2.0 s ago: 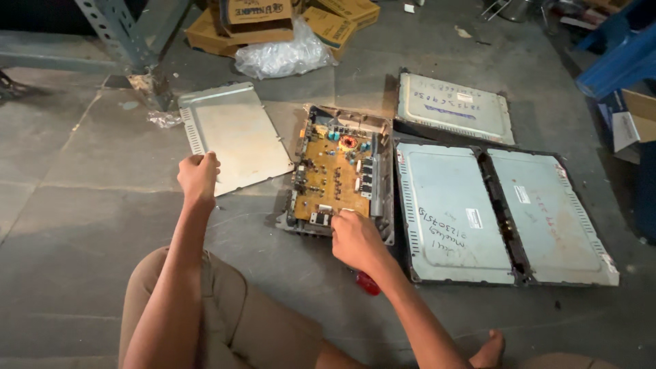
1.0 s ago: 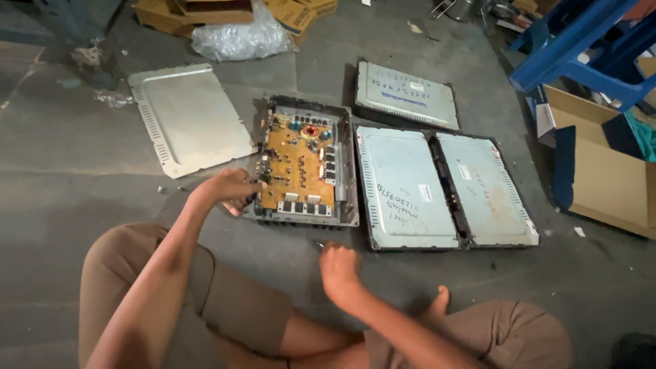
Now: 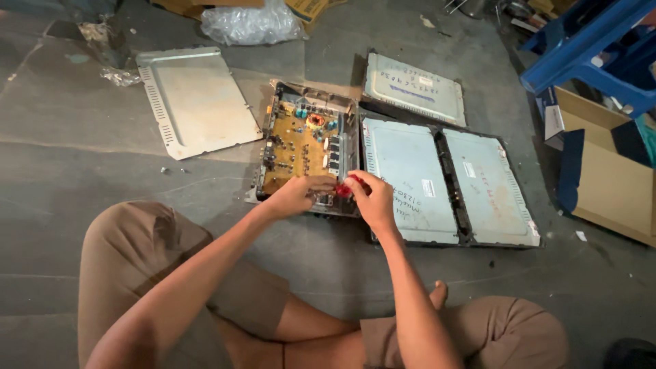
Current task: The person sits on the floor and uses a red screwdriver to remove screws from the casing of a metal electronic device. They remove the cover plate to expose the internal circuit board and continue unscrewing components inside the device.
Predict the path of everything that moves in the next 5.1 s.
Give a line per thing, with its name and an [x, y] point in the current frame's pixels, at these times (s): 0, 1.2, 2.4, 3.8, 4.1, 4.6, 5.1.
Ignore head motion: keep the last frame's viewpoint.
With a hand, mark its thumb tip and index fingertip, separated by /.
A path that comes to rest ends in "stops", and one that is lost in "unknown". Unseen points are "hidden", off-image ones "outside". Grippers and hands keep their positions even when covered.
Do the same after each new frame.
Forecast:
red-handled screwdriver: [347, 189] [339, 191] [342, 187] [338, 188] [340, 182] stops
left hand: [310, 198]/[336, 181] [312, 186]/[322, 177] [335, 196]/[334, 188] [333, 199]/[334, 186] [337, 198]/[333, 184] [335, 196]/[331, 179] [334, 196]/[338, 185]
right hand: [348, 180]/[351, 174] [341, 194]/[331, 178] [340, 188]/[339, 180] [343, 186]/[335, 179] [336, 188]/[335, 178] [335, 184]/[335, 174] [337, 182]/[338, 176]

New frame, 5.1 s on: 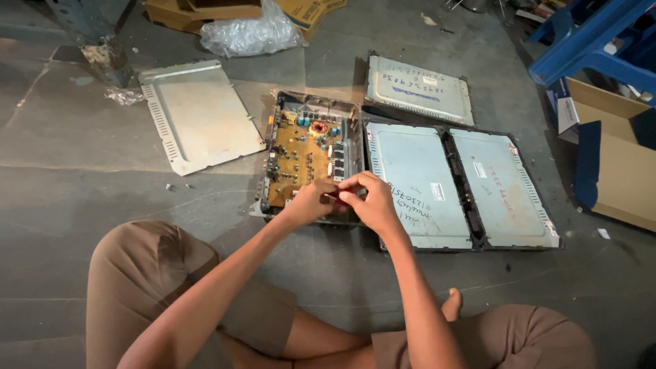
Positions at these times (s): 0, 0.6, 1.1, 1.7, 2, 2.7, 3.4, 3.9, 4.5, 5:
red-handled screwdriver: [341, 192] [348, 193] [345, 194] [344, 195] [343, 194] [345, 195] [345, 197] [341, 196] [335, 201] [330, 201]

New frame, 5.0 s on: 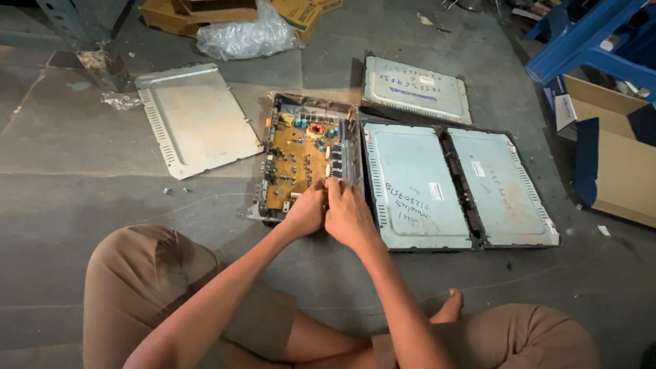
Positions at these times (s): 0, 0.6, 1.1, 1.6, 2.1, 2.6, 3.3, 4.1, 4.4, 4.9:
red-handled screwdriver: [327, 202] [332, 203] [329, 201] [327, 203] [330, 202] [329, 202] [331, 201] [331, 203] [334, 199] [341, 197]
right hand: [332, 203]/[332, 186] [334, 199]/[347, 189] [335, 203]/[338, 190] [331, 194]/[343, 197] [336, 201]/[339, 191] [333, 197]/[342, 193] [333, 204]/[345, 191] stops

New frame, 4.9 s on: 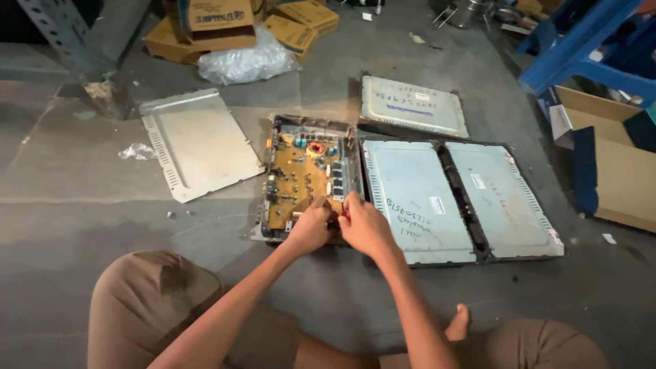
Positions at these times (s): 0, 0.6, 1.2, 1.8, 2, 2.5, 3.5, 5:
red-handled screwdriver: [343, 214] [349, 216] [356, 226] [350, 228] [350, 230] [354, 223] [346, 228] [346, 228]
right hand: [342, 217]/[351, 205] [355, 215]/[343, 202] [350, 226]/[355, 210] [346, 231]/[347, 216] [351, 229]/[344, 214] [351, 228]/[352, 211] [341, 232]/[345, 213] [348, 228]/[347, 215]

